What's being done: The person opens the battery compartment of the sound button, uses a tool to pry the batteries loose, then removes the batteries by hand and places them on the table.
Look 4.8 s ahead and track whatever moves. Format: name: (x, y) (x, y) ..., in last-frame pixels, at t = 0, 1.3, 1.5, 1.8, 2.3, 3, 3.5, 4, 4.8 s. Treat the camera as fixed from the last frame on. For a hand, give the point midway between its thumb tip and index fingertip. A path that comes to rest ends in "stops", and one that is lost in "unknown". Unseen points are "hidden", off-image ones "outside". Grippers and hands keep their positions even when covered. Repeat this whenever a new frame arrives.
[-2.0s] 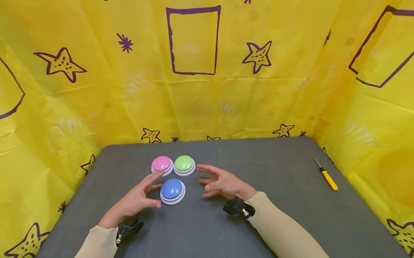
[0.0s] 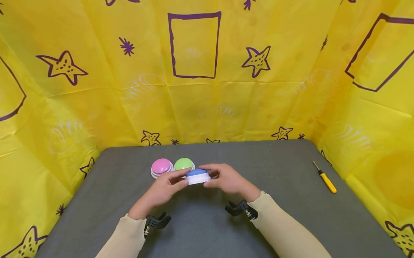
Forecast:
blue sound button with white base: (197, 176) (218, 171) (220, 174) (223, 179) (222, 179) (225, 186) (225, 189) stops
small white battery cover: hidden (222, 176) (224, 179) (226, 184) (223, 184) (225, 191) (225, 194) stops
left hand: (188, 177) (212, 175) (213, 176) (215, 180) (215, 180) (218, 186) (219, 189) stops
right hand: (198, 178) (223, 172) (226, 176) (227, 178) (225, 180) (227, 184) (226, 192) (225, 196) (224, 197)

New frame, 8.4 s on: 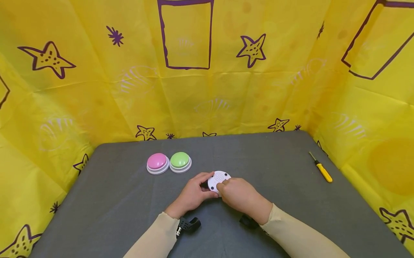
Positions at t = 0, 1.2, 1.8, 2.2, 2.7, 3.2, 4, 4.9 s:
small white battery cover: hidden hidden hidden (226, 166) (248, 130) (259, 128) (257, 139) (257, 141)
right hand: (220, 195) (217, 194) (224, 185) (227, 168) (250, 131) (260, 128) (259, 139) (271, 137)

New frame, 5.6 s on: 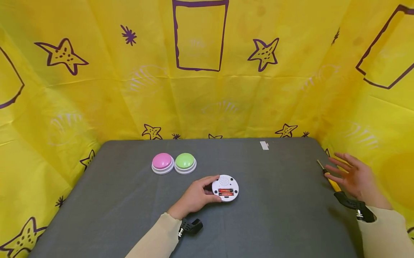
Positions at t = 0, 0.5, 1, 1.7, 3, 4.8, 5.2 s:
yellow-handled screwdriver: (329, 178) (329, 178) (329, 178) (327, 176) (336, 167) (329, 169) (309, 158)
right hand: (340, 155) (349, 167) (337, 176) (332, 180) (345, 175) (341, 162) (323, 153)

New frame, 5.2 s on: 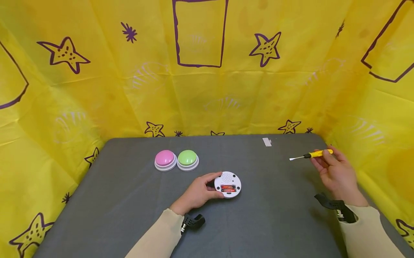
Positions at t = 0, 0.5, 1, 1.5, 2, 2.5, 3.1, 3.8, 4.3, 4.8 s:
yellow-handled screwdriver: (312, 155) (286, 156) (258, 170) (252, 174) (248, 176) (253, 175) (255, 178) (254, 178) (255, 177) (261, 167)
right hand: (326, 149) (298, 148) (266, 160) (258, 165) (249, 169) (258, 168) (263, 172) (263, 173) (264, 170) (274, 170)

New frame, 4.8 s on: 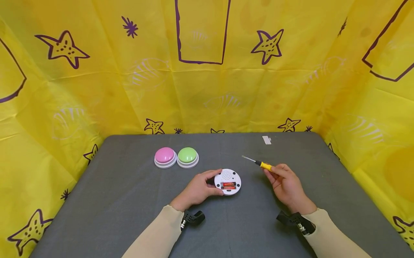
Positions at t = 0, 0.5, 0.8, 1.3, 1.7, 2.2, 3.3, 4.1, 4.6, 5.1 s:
yellow-handled screwdriver: (262, 165) (282, 159) (281, 159) (273, 160) (267, 163) (259, 178) stops
right hand: (274, 168) (284, 160) (285, 161) (278, 160) (275, 164) (261, 174) (259, 176) (256, 174) (255, 178) (257, 178)

